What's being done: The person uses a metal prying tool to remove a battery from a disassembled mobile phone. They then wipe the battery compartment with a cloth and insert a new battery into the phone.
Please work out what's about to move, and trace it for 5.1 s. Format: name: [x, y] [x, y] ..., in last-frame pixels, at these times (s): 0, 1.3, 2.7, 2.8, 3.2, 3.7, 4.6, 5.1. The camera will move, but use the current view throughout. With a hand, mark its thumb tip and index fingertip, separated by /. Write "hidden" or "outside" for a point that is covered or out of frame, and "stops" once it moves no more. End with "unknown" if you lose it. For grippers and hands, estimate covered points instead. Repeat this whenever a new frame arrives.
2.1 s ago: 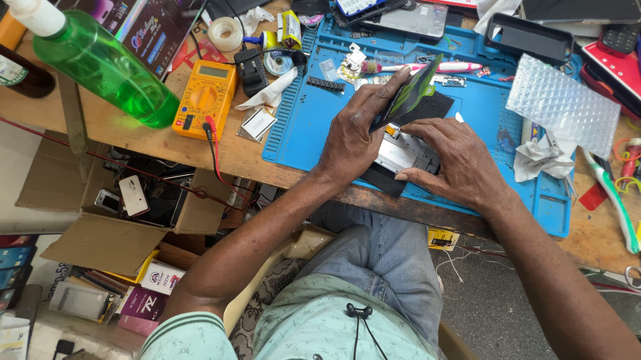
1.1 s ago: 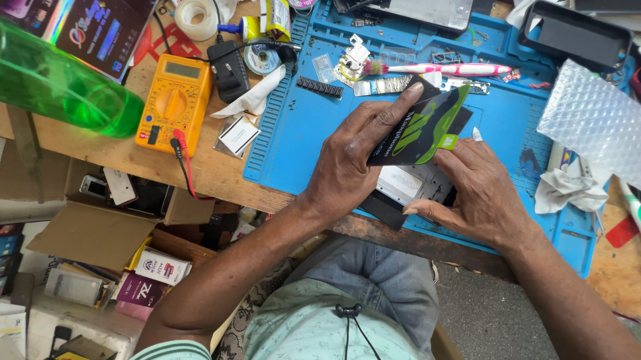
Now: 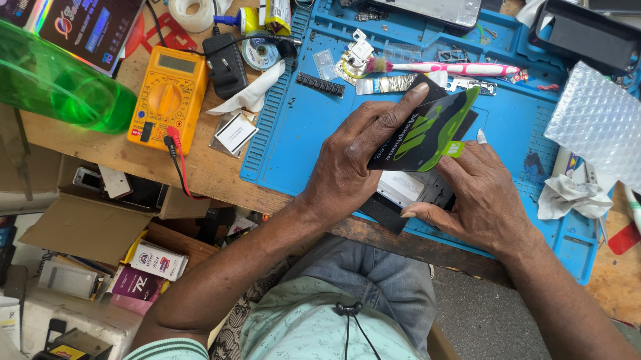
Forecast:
phone screen with black and green film: [425, 131] [428, 118] [433, 121] [434, 119] [433, 120] [425, 164] [473, 98] [483, 24]
opened blue phone body: [413, 188] [413, 188] [413, 188] [413, 188] [413, 188] [420, 205] hidden hidden
left hand: [396, 150]/[424, 94] [399, 138]/[419, 88] [401, 140]/[424, 89] [399, 137]/[424, 87] [407, 141]/[421, 88] [393, 190]/[434, 119] [435, 141]/[460, 47] [474, 26]/[482, 3]
right hand: [403, 219]/[422, 154] [408, 204]/[426, 144] [401, 202]/[412, 149] [401, 203]/[411, 149] [403, 206]/[411, 154] [556, 175]/[529, 139] [464, 149]/[481, 113] [508, 16]/outside

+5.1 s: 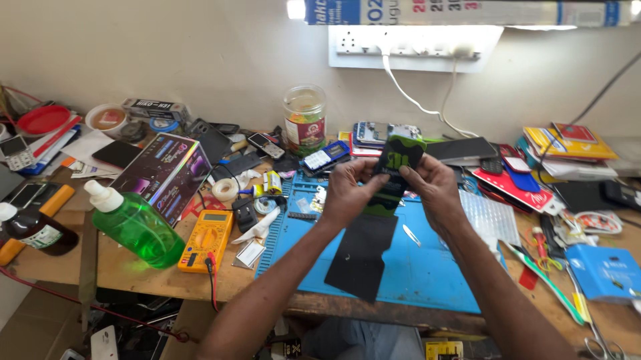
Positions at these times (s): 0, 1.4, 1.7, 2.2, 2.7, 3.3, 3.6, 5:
phone screen with black and green film: [393, 175] [393, 195] [384, 201] [375, 191] [379, 193] [378, 195] [378, 197] [378, 202]
left hand: [387, 176]/[387, 166] [383, 196]/[384, 184] [372, 194]/[374, 182] [364, 189]/[368, 178] [367, 189]/[370, 179] [372, 188]/[375, 179] [372, 189]/[374, 180] [372, 192]/[374, 185]
right hand: [403, 169]/[401, 159] [400, 202]/[403, 187] [393, 203]/[400, 188] [383, 204]/[391, 188] [388, 201]/[396, 177] [389, 199]/[395, 178] [388, 199]/[394, 178] [388, 203]/[391, 182]

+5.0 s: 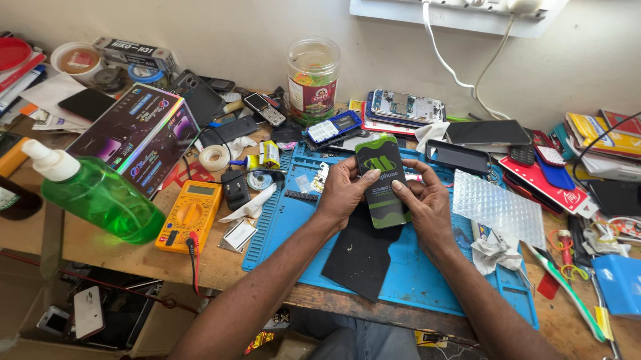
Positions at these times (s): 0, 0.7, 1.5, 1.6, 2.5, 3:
phone screen with black and green film: [384, 183] [385, 182] [385, 178] [385, 176] [400, 165] [396, 166]
left hand: [378, 172]/[381, 164] [380, 172]/[382, 164] [378, 168]/[382, 160] [379, 167]/[382, 155] [385, 174]/[391, 147] [396, 188]/[390, 146]
right hand: [395, 185]/[401, 162] [396, 185]/[403, 162] [396, 182]/[405, 157] [394, 182]/[400, 159] [409, 174]/[397, 162] [403, 175]/[398, 166]

